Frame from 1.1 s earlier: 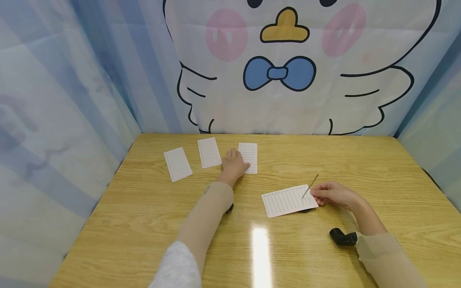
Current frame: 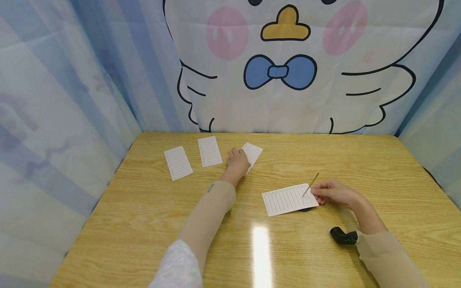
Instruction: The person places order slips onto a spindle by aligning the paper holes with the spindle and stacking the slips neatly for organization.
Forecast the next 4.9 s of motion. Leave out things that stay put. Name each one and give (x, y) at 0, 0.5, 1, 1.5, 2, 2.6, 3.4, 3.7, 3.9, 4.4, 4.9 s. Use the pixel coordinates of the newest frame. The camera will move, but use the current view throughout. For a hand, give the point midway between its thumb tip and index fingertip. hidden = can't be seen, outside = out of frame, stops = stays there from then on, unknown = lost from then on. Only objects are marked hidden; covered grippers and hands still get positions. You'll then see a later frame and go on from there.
white lined order slip: (251, 156) (252, 155) (255, 151) (255, 153) (258, 154) (263, 152) (284, 164) (290, 166) (294, 168) (299, 171) (302, 175)
left hand: (247, 157) (245, 159) (246, 155) (247, 153) (250, 151) (254, 146) (272, 156) (278, 158) (282, 159) (288, 162) (290, 164)
right hand: (311, 192) (310, 193) (310, 193) (309, 192) (310, 193) (310, 193) (310, 192) (313, 188) (320, 177) (325, 158) (322, 161)

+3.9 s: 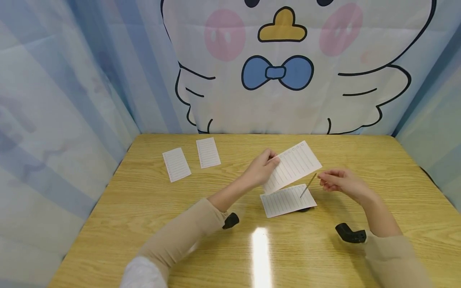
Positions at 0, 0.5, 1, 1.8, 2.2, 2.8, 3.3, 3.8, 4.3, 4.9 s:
white lined order slip: (292, 167) (297, 171) (300, 174) (302, 174) (302, 173) (302, 176) (301, 177) (301, 177) (300, 180) (299, 182)
left hand: (279, 159) (286, 162) (288, 164) (281, 178) (280, 176) (279, 178) (276, 179) (277, 179) (277, 181) (278, 183)
right hand: (318, 177) (322, 158) (320, 160) (325, 160) (323, 162) (323, 165) (322, 165) (323, 166) (321, 169) (318, 172)

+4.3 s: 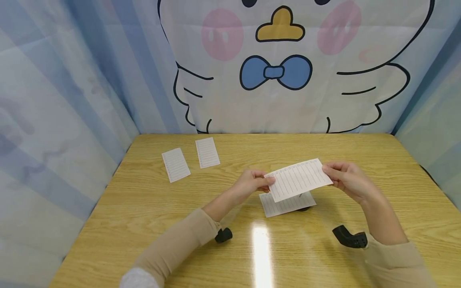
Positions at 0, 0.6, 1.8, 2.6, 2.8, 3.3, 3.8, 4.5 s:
white lined order slip: (298, 179) (297, 182) (297, 182) (289, 196) (289, 197) stops
left hand: (276, 181) (277, 183) (277, 183) (268, 194) (268, 197) (268, 200) stops
right hand: (319, 168) (317, 172) (316, 173) (310, 188) (309, 190) (308, 191) stops

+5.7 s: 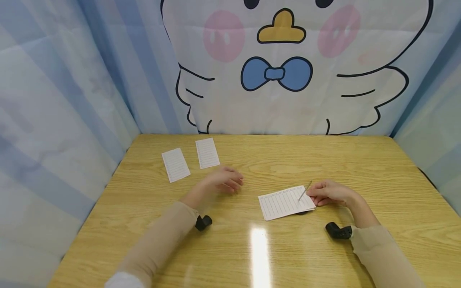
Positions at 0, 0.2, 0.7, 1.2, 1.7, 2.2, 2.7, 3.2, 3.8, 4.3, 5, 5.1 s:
white lined order slip: (207, 153) (207, 153) (207, 153) (209, 153) (209, 152) (208, 152) (209, 152) (211, 150) (219, 146) (218, 145) (227, 147) (230, 147)
left hand: (244, 176) (229, 161) (209, 144) (203, 147) (205, 149) (206, 152) (204, 152) (206, 152) (211, 149) (214, 148) (220, 144) (222, 143)

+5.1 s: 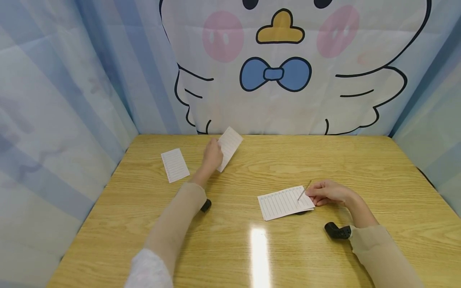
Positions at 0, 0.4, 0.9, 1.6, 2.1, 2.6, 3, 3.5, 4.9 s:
white lined order slip: (229, 147) (240, 152) (254, 158) (268, 167) (278, 171) (290, 175) (292, 176) (294, 180) (294, 185)
left hand: (221, 143) (233, 146) (247, 153) (262, 162) (271, 164) (283, 168) (284, 170) (283, 178) (273, 186)
right hand: (306, 194) (306, 194) (306, 194) (307, 195) (315, 167) (311, 159) (311, 161) (313, 163) (315, 173)

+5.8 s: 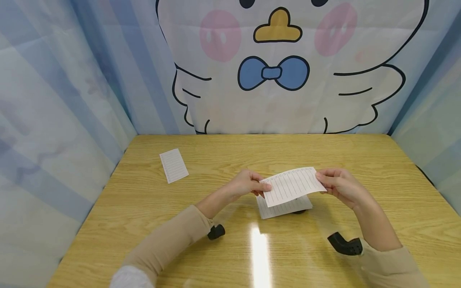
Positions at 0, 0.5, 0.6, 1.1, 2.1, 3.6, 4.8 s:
white lined order slip: (292, 186) (293, 186) (293, 186) (291, 190) (285, 200) stops
left hand: (272, 188) (273, 189) (273, 189) (272, 191) (266, 199) (264, 201) (224, 172)
right hand: (313, 175) (312, 177) (312, 177) (311, 181) (304, 193) stops

